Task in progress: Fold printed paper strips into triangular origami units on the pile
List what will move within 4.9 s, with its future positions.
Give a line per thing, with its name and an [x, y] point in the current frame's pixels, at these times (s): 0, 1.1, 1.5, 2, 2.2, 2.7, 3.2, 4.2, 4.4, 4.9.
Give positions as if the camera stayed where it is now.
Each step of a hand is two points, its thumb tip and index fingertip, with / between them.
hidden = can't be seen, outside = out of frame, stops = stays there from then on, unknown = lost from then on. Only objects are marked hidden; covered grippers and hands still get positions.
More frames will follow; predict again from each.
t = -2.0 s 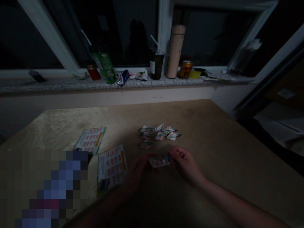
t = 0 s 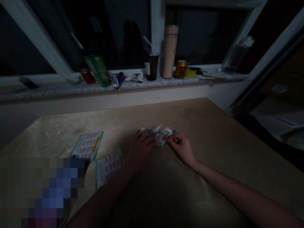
printed paper sheet: [109, 167] [109, 167] [109, 167] [109, 167] [109, 167] [105, 178] [105, 179] [122, 199] [132, 196] [153, 189]
left hand: [154, 146]/[157, 144] [151, 193]/[159, 189] [153, 197]/[160, 193] [153, 204]/[153, 205] [146, 197]/[144, 194] [122, 211]/[127, 188] [118, 203]/[113, 177] outside/[125, 190] outside/[133, 189] [153, 224]/[153, 182]
right hand: [168, 140]/[169, 141] [161, 179]/[152, 174] [160, 186]/[151, 179] [159, 193]/[147, 183] [159, 197]/[144, 185] [148, 196]/[133, 187] [125, 197]/[114, 173] [150, 219]/[133, 192] [158, 220]/[141, 191] [174, 216]/[159, 185]

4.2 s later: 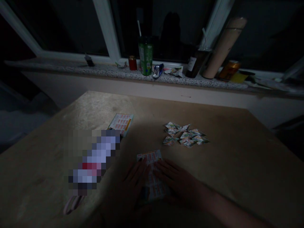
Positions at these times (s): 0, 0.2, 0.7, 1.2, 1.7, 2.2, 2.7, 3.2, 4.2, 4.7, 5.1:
printed paper sheet: [152, 175] [160, 177] [178, 178] [186, 177] [185, 173] [182, 170] [179, 163] stops
left hand: [149, 203]/[150, 169] [154, 207]/[156, 172] [170, 208]/[175, 173] [177, 210]/[184, 169] [176, 194]/[184, 167] [172, 185]/[180, 160] [179, 198]/[191, 180] [184, 220]/[188, 183] [181, 214]/[186, 178] stops
right hand: [167, 203]/[155, 174] [174, 207]/[163, 176] [192, 211]/[181, 178] [197, 211]/[187, 177] [191, 199]/[181, 168] [186, 177]/[179, 160] [186, 172]/[178, 160] [185, 168]/[179, 159] stops

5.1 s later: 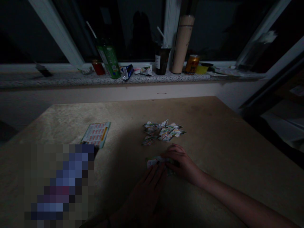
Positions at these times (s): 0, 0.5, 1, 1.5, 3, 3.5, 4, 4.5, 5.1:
left hand: [168, 210]/[168, 172] [168, 211]/[168, 172] [170, 214]/[167, 173] [158, 195]/[167, 177] [171, 218]/[168, 176] [163, 212]/[161, 178] [154, 200]/[159, 179] [160, 200]/[161, 179] [166, 209]/[158, 178]
right hand: [167, 164]/[161, 157] [167, 164]/[161, 157] [174, 186]/[164, 173] [177, 193]/[166, 176] [173, 197]/[164, 180] [164, 203]/[160, 179] [162, 205]/[157, 180] [169, 201]/[165, 178] [175, 199]/[171, 177]

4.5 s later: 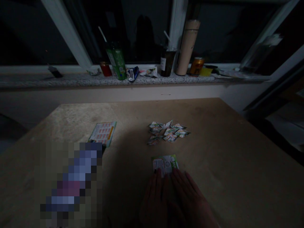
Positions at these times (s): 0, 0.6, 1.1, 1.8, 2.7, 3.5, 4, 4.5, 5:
printed paper sheet: [165, 165] [165, 166] [166, 167] [165, 174] [165, 174] [163, 168] stops
left hand: [165, 198]/[166, 178] [172, 207]/[164, 177] [173, 208]/[164, 177] [161, 189]/[162, 169] [160, 184]/[165, 175] [159, 205]/[167, 175] [165, 209]/[168, 173] [159, 194]/[163, 170] [159, 217]/[166, 181]
right hand: [175, 200]/[170, 177] [180, 198]/[176, 177] [182, 196]/[177, 176] [179, 208]/[169, 200] [174, 191]/[166, 182] [166, 163]/[166, 163] [166, 164]/[163, 161] [167, 162]/[165, 162] [167, 162]/[165, 162]

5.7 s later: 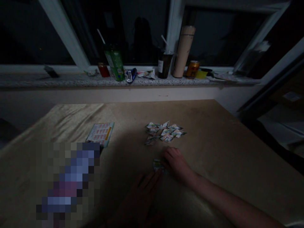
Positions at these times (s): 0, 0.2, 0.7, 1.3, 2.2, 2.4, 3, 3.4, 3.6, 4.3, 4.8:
right hand: [162, 162]/[162, 159] [162, 161]/[163, 159] [162, 160]/[165, 159] [161, 159]/[168, 158] [161, 159]/[167, 157] [161, 158]/[167, 157] [161, 159]/[166, 157] [160, 159]/[166, 158] [160, 161]/[166, 158] [169, 185]/[161, 173] [174, 187]/[166, 172]

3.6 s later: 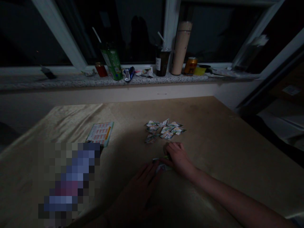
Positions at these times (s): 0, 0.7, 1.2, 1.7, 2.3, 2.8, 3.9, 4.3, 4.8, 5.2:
right hand: [160, 158]/[166, 155] [170, 182]/[162, 170] [175, 184]/[167, 170] [177, 180]/[169, 169] [171, 186]/[162, 172] [169, 193]/[159, 174] [177, 184]/[170, 171] [175, 181]/[169, 171] [168, 170]/[156, 156] [166, 171]/[155, 159]

